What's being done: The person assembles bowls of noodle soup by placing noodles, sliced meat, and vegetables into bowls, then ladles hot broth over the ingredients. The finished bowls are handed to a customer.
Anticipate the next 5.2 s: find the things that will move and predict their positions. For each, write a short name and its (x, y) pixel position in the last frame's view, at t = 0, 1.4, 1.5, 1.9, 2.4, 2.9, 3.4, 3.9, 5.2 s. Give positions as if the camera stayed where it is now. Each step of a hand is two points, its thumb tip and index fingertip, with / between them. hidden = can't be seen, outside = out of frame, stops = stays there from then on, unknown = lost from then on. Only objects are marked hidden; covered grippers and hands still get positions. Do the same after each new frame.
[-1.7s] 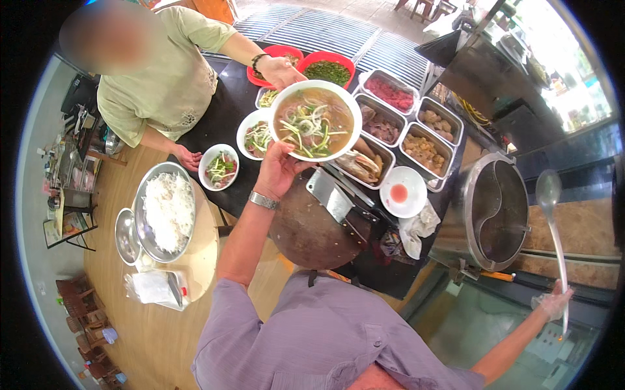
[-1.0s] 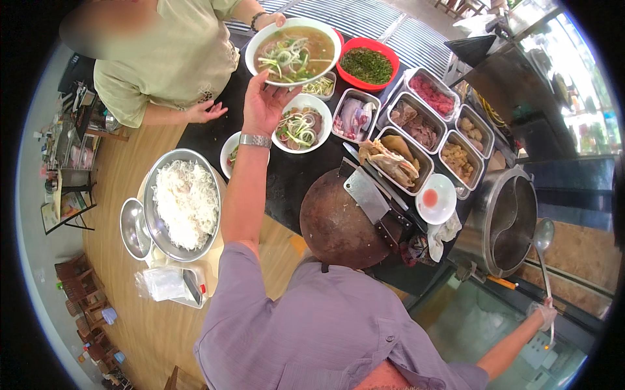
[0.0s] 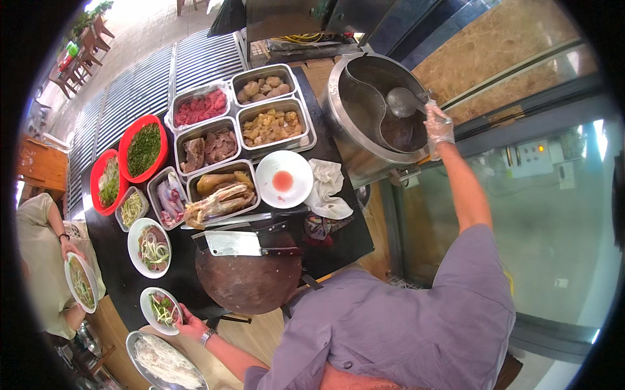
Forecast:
long steel ladle: (414, 104) (464, 101) (472, 99) (483, 106) (498, 106) (495, 101) (487, 107) (461, 87) (446, 112)
small white bowl with beef and scallions: (161, 310) (372, 126) (377, 124) (397, 123) (400, 116) (395, 110) (379, 114) (320, 130) (90, 261)
left hand: (178, 316)/(170, 308) (365, 138)/(360, 126) (370, 133)/(365, 125) (387, 126)/(385, 122) (389, 121)/(386, 117) (382, 118)/(379, 113) (367, 124)/(363, 116) (307, 159)/(299, 144) (87, 304)/(89, 279)
right hand: (428, 106)/(426, 106) (520, 91)/(515, 93) (532, 92)/(526, 95) (548, 108)/(539, 109) (560, 126)/(550, 123) (568, 144)/(555, 135) (567, 156)/(556, 144) (526, 115)/(517, 112) (473, 120)/(484, 129)

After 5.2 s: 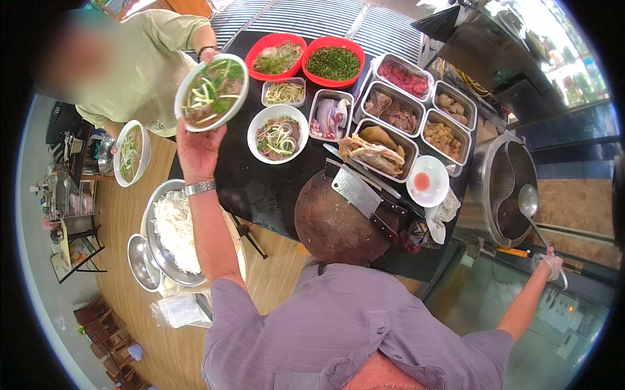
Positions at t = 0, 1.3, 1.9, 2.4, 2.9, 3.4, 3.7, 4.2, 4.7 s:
long steel ladle: (537, 229) (532, 214) (531, 221) (560, 238) (569, 247) (578, 248) (577, 246) (568, 252) (570, 217)
large white bowl with beef and onion rings: (277, 135) (285, 160) (467, 189) (492, 192) (509, 205) (512, 202) (512, 195) (506, 187) (469, 165)
left hand: (176, 120)/(198, 105) (280, 201)/(276, 180) (458, 208)/(458, 189) (489, 201)/(491, 188) (508, 208)/(509, 204) (509, 206)/(510, 200) (508, 202)/(509, 196) (502, 196)/(504, 190) (457, 190)/(457, 172)
right hand: (548, 249)/(550, 262) (539, 217)/(535, 215) (557, 228)/(551, 229) (590, 259)/(586, 259) (598, 275)/(593, 273) (594, 297)/(590, 290) (588, 310)/(586, 298) (559, 333)/(562, 327) (584, 274)/(582, 268)

